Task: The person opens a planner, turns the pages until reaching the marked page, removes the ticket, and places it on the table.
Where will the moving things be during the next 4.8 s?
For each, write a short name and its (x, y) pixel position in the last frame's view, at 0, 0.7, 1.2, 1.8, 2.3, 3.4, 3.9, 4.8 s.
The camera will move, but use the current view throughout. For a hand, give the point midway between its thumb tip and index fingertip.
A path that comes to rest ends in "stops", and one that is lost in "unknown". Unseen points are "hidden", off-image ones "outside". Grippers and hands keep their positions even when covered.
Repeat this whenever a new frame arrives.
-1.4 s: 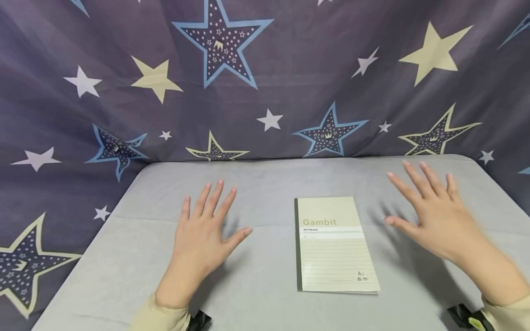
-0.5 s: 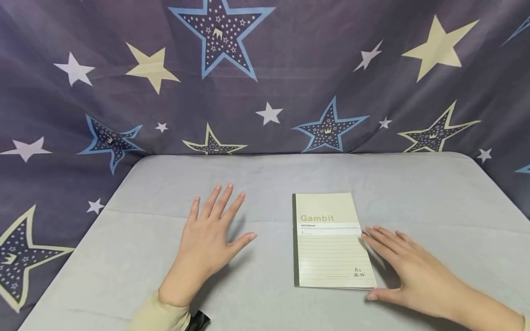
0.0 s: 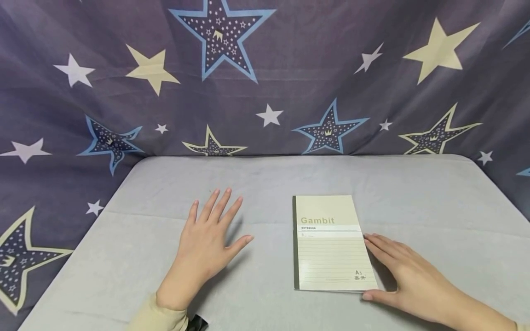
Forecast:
pale green Gambit notebook: (332, 242) (321, 242) (305, 237) (295, 239) (294, 242) (295, 241) (295, 240) (295, 237)
left hand: (242, 216) (229, 207) (213, 202) (241, 244) (235, 250) (234, 250) (234, 249) (218, 226)
right hand: (356, 265) (315, 235) (276, 254) (291, 269) (350, 266) (343, 243) (312, 234) (266, 268)

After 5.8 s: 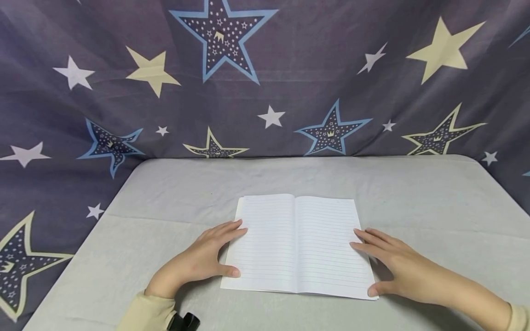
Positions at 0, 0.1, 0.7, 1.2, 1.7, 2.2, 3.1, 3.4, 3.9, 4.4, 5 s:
right hand: (352, 266) (352, 267) (352, 267) (347, 254) (321, 240) (283, 263) (288, 291) (317, 278) (350, 273) (346, 271) (346, 272)

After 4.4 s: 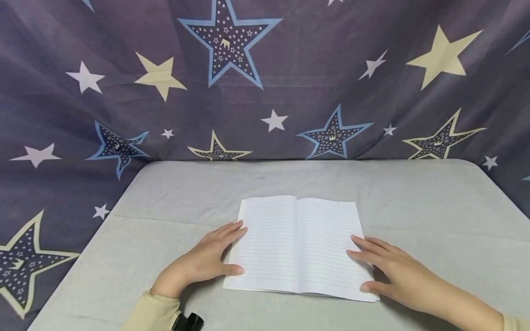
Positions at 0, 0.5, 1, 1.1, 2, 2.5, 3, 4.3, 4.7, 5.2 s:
right hand: (348, 272) (347, 273) (348, 243) (346, 238) (283, 253) (286, 271) (292, 272) (349, 273) (345, 260) (350, 237)

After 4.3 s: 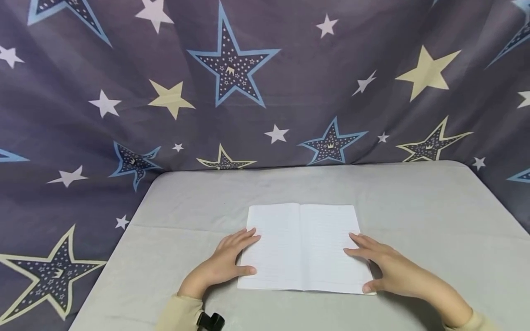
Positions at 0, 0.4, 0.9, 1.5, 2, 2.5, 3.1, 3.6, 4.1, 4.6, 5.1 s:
right hand: (347, 270) (344, 258) (348, 238) (317, 236) (279, 261) (295, 265) (346, 271) (343, 262) (336, 241) (293, 246) (285, 263)

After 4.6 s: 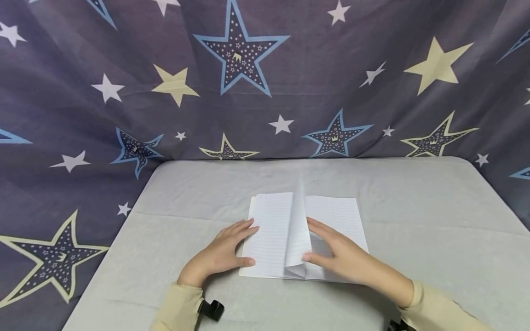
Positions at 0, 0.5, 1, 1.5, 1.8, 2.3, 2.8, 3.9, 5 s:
left hand: (251, 243) (239, 230) (253, 237) (253, 240) unknown
right hand: (297, 237) (288, 254) (295, 258) (336, 255) (342, 259) (341, 259) (341, 253) (328, 231) (292, 273)

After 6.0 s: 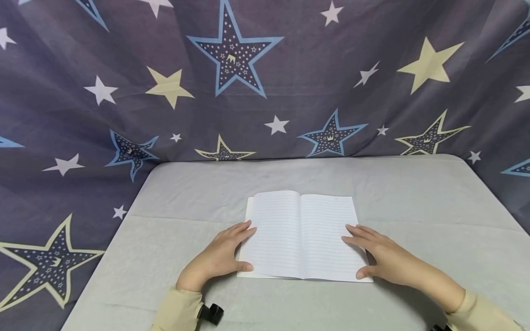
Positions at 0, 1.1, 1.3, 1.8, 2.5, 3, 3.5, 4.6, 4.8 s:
right hand: (343, 256) (336, 232) (325, 232) (285, 251) (292, 269) (339, 256) (346, 257) (336, 228) (319, 232)

